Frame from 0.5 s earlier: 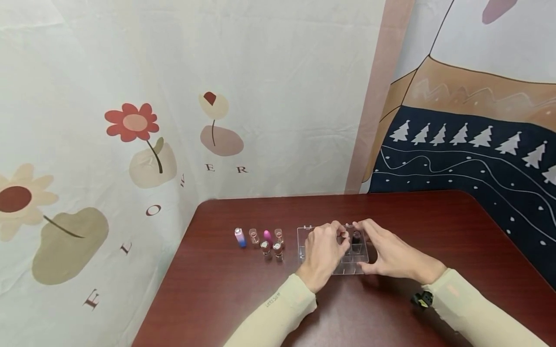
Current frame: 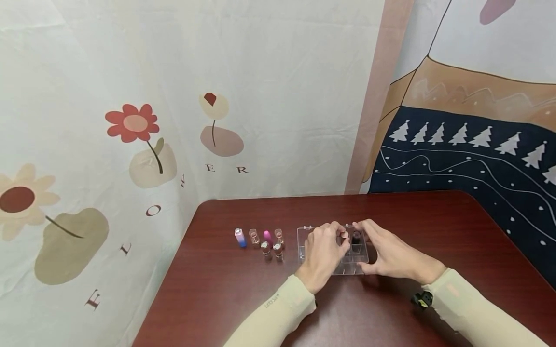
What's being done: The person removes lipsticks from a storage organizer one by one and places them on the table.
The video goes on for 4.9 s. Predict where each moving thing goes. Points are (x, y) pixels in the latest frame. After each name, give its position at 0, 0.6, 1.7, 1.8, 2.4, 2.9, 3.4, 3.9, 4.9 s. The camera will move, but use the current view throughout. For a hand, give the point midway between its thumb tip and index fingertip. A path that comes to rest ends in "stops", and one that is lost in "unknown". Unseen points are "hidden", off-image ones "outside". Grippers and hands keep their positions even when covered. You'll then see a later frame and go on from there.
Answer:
gold-brown lipstick with shiny top: (344, 238) (345, 234) (344, 231) (344, 231) (337, 229) (324, 228) (306, 227) (289, 227) (257, 229)
left hand: (338, 237) (337, 233) (339, 230) (338, 229) (331, 228) (317, 227) (298, 225) (282, 227) (250, 229)

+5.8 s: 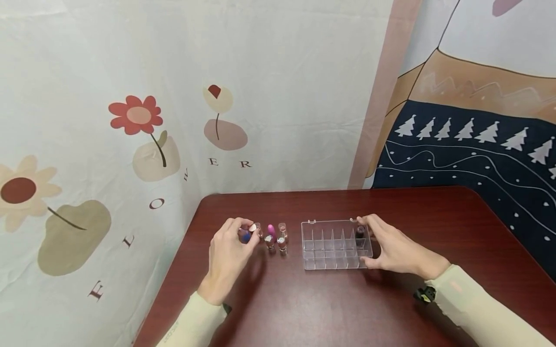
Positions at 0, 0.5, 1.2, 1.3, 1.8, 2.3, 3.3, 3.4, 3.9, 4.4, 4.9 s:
gold-brown lipstick with shiny top: (254, 231) (254, 234) (255, 237) (255, 237) (255, 239) (254, 239) hidden hidden hidden (255, 243) (255, 243)
left hand: (246, 230) (248, 233) (247, 237) (247, 237) (246, 238) (245, 238) (259, 234) (263, 235) (280, 232) (308, 229) (334, 229)

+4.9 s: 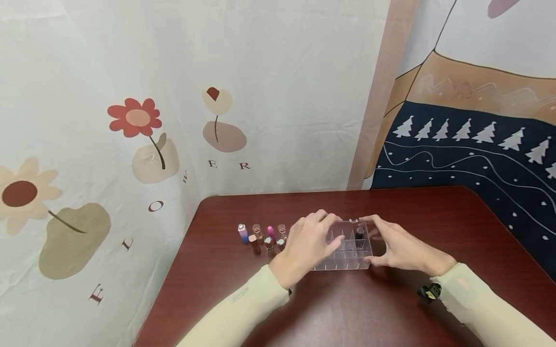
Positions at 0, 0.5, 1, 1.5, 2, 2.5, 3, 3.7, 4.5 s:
black lipstick with clear cap: (360, 233) (360, 233) (358, 233) (359, 233) (359, 232) (359, 232) (358, 231) (357, 229) (347, 232)
left hand: (333, 229) (347, 229) (351, 232) (354, 233) (355, 233) (355, 231) (354, 230) (352, 227) (341, 230)

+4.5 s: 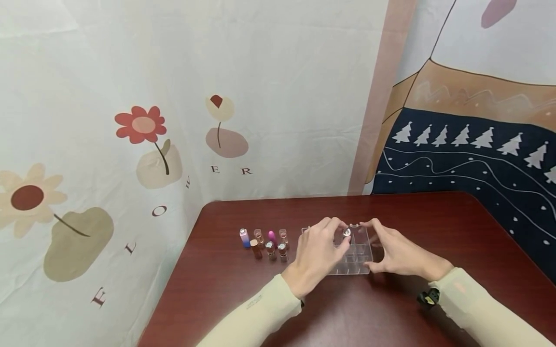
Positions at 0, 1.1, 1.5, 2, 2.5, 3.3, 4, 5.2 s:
black lipstick with clear cap: (347, 235) (332, 236) (324, 236) (309, 233) (294, 233) (270, 232) (257, 239) (244, 247)
left hand: (340, 233) (326, 235) (318, 235) (303, 232) (288, 230) (264, 230) (248, 236) (233, 242)

